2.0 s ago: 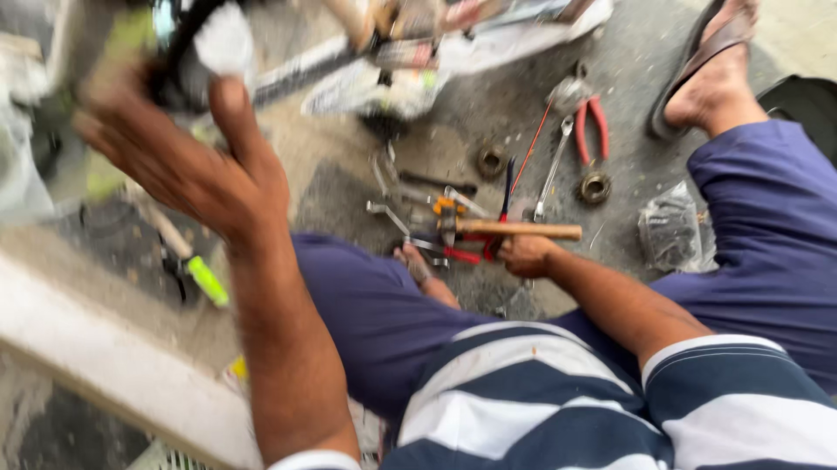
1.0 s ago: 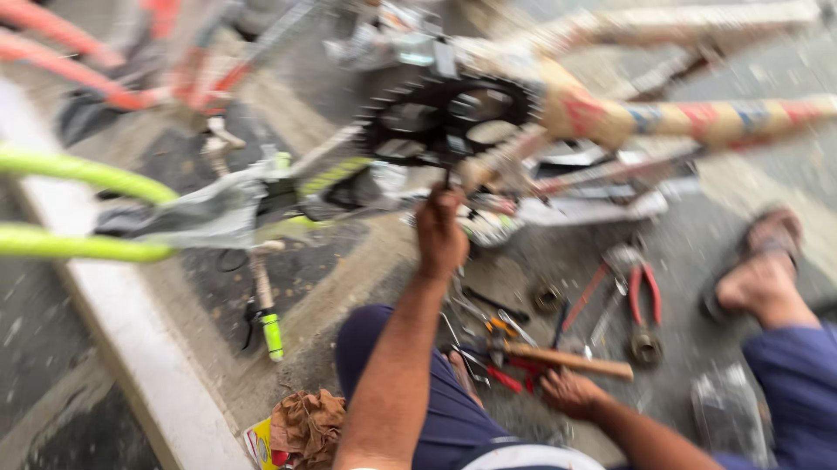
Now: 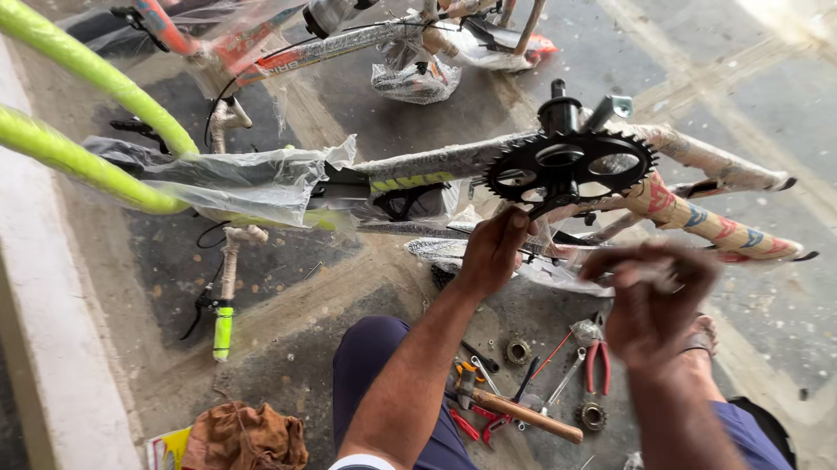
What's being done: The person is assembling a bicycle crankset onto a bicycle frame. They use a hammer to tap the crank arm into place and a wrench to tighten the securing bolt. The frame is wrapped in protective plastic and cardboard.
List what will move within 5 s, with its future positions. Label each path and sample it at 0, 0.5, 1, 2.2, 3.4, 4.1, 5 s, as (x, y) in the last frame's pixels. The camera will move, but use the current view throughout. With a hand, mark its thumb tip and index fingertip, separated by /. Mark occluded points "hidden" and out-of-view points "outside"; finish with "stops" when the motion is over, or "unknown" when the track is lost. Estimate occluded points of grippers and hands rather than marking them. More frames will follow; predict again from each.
silver socket wrench: (660, 277) (524, 217) (534, 216) (583, 223) (575, 195) (618, 249) (533, 232)
black crankset: (569, 170) (577, 167) (575, 171) (561, 181) (544, 179) (564, 173) (587, 173)
right hand: (634, 284)/(656, 273) (531, 253)/(530, 253) (531, 248)/(525, 242) (566, 226)/(575, 216) (570, 185)/(577, 181) (602, 261)/(597, 261) (541, 218)/(538, 228)

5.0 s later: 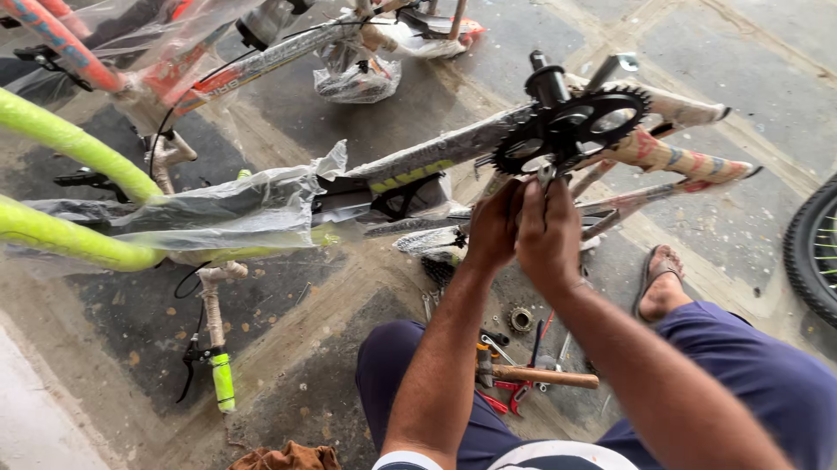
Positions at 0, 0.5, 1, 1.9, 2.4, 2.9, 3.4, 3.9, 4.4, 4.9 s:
wooden-handled hammer: (526, 375) (526, 375) (526, 375) (526, 375) (526, 375) (526, 375) (526, 375) (526, 375) (513, 398) (713, 205)
silver socket wrench: (544, 193) (618, 174) (577, 164) (554, 183) (533, 188) (538, 183) (514, 197) hidden hidden hidden
black crankset: (569, 131) (575, 132) (563, 129) (531, 143) (529, 133) (529, 141) (491, 129) (505, 152) (464, 166) (497, 167)
wrapped bicycle frame with neon green fork: (412, 163) (412, 163) (412, 163) (412, 163) (412, 163) (412, 163) (412, 163) (412, 163) (412, 163) (367, 186)
left hand: (527, 188)/(532, 189) (529, 187)/(530, 202) (523, 188)/(530, 199) (524, 191)/(526, 209) (510, 189)/(513, 198) (511, 196)/(514, 215) (470, 190)/(479, 211) (559, 84)/(533, 85) (342, 216)/(328, 213) outside
right hand: (537, 182)/(534, 193) (619, 156)/(642, 152) (583, 144)/(601, 153) (554, 192)/(546, 211) (541, 202)/(523, 217) (544, 192)/(559, 211) (540, 223)/(546, 220) (490, 385)/(491, 380) (489, 394)/(492, 383) (684, 209)/(677, 209)

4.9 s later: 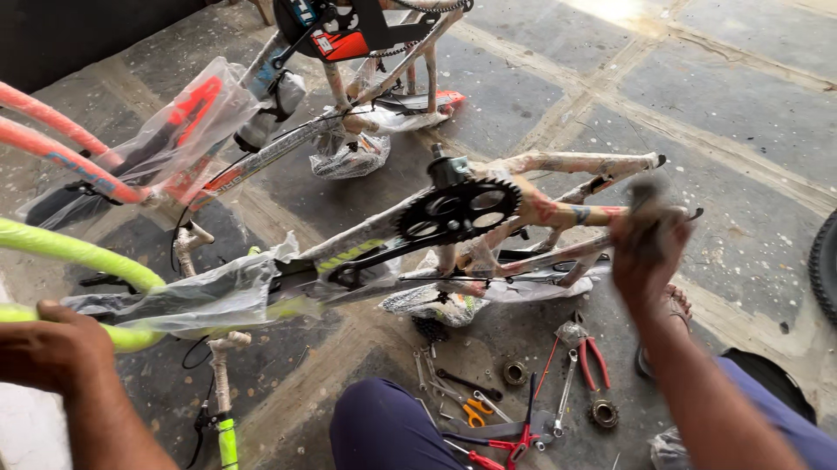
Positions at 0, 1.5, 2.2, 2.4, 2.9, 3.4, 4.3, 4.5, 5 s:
wooden-handled hammer: (647, 228) (623, 253) (602, 253) (626, 235) (614, 245) (615, 252) (616, 229) (631, 239) (647, 227)
black crankset: (455, 214) (384, 325) (366, 327) (416, 308) (372, 331) (382, 332) (383, 331) (389, 327) (432, 297)
wrapped bicycle frame with neon green fork: (360, 242) (431, 241) stops
left hand: (58, 313)/outside (399, 346)/(364, 327) (412, 370)/(404, 380) (563, 420)/(537, 349) (488, 390)/(466, 383) (507, 350)/(514, 355) (508, 350)/(513, 350) (551, 373)/(529, 347) (511, 375)/(478, 309)
right hand: (639, 232)/(634, 232) (569, 293)/(520, 268) (554, 301)/(510, 273) (563, 291)/(515, 261) (554, 298)/(508, 267) (570, 281)/(527, 248) (557, 273)/(515, 240) (566, 291)/(516, 261) (573, 290)/(522, 253)

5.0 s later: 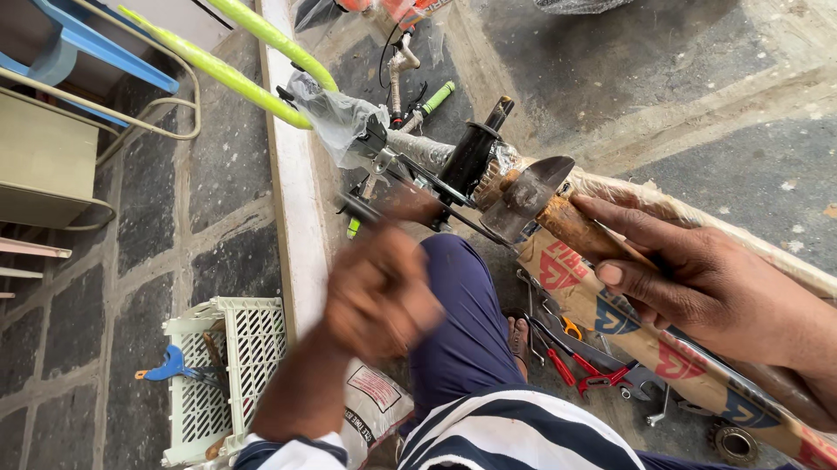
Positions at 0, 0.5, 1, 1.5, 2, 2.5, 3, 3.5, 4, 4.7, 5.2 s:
wooden-handled hammer: (608, 255) (606, 254) (612, 256) (614, 257) (611, 256) (610, 256) (643, 245) (663, 211) (601, 256) stops
left hand: (422, 302)/(421, 237) (500, 359)/(528, 299) (456, 290)/(459, 247) (410, 230)/(386, 196) (363, 228)/(353, 172) (470, 255)/(504, 260) (467, 253)/(497, 262) (465, 253)/(496, 264) (491, 284)/(495, 248) (360, 212)/(345, 170) (424, 351)/(450, 251)
right hand: (603, 273)/(580, 200) (598, 273)/(585, 200) (598, 275)/(594, 204) (601, 278)/(594, 202) (597, 276)/(594, 205) (599, 274)/(588, 200) (667, 236)/(650, 217) (664, 225)/(672, 162) (596, 281)/(581, 208) (597, 281)/(587, 206) (595, 274)/(590, 201)

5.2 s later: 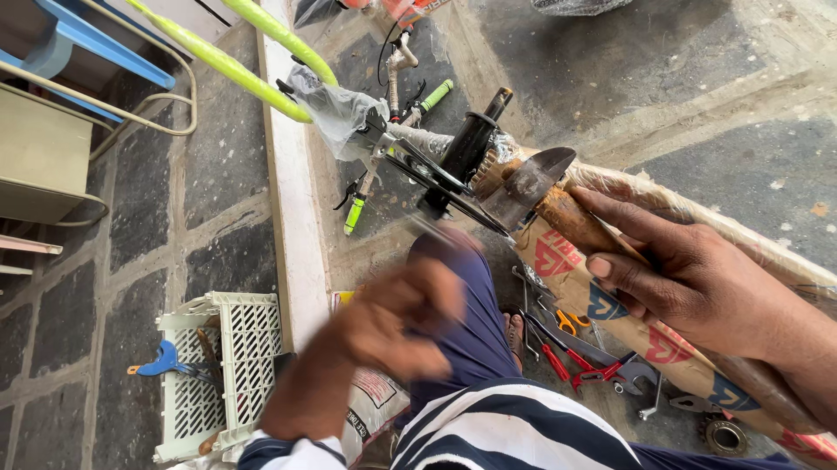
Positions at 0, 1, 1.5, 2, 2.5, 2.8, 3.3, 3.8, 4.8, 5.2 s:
wooden-handled hammer: (602, 245) (607, 243) (608, 247) (733, 172) (649, 219) (593, 251) stops
left hand: (422, 342)/(448, 243) (470, 256)/(489, 245) (487, 262)/(531, 284) (484, 266)/(528, 284) (477, 265)/(519, 271) (493, 294)/(507, 261) (464, 364)/(493, 281) (466, 296)/(450, 287) (367, 275)/(397, 227) (486, 329)/(490, 286)
right hand: (592, 267)/(588, 195) (588, 264)/(583, 188) (604, 266)/(599, 203) (621, 251)/(617, 185) (649, 233)/(645, 160) (588, 278)/(572, 207) (594, 282)/(573, 201) (593, 282)/(576, 204) (576, 276)/(567, 199) (582, 272)/(571, 197)

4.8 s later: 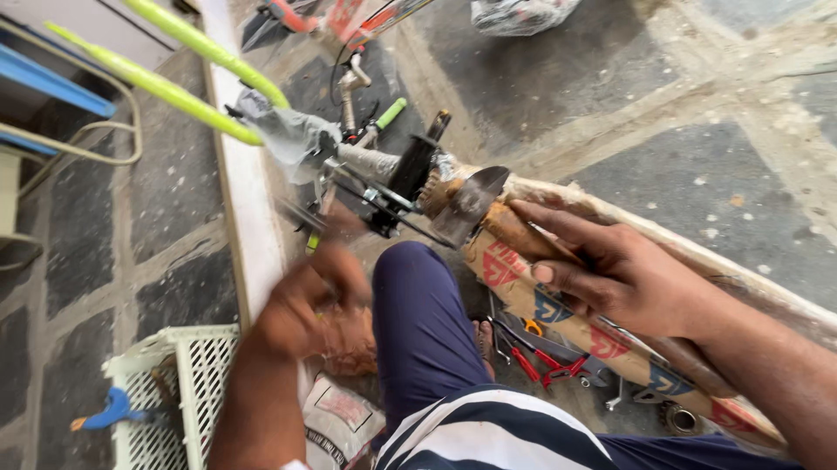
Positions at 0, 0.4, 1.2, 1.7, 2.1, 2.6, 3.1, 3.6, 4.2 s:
wooden-handled hammer: (543, 252) (546, 253) (553, 252) (553, 254) (548, 255) (629, 191) (571, 229) (538, 249) (538, 257)
left hand: (329, 291)/(358, 241) (455, 334)/(457, 291) (475, 293)/(474, 302) (490, 303)/(495, 287) (459, 287)/(472, 294) (455, 291)/(501, 307) (445, 289)/(491, 308) (488, 357)/(460, 330) (358, 256)/(354, 240)
right hand: (531, 276)/(518, 203) (537, 272)/(522, 201) (550, 275)/(540, 204) (550, 278)/(541, 206) (544, 281)/(526, 207) (601, 207)/(617, 138) (561, 240)/(563, 165) (538, 273)/(515, 207) (534, 287)/(516, 212)

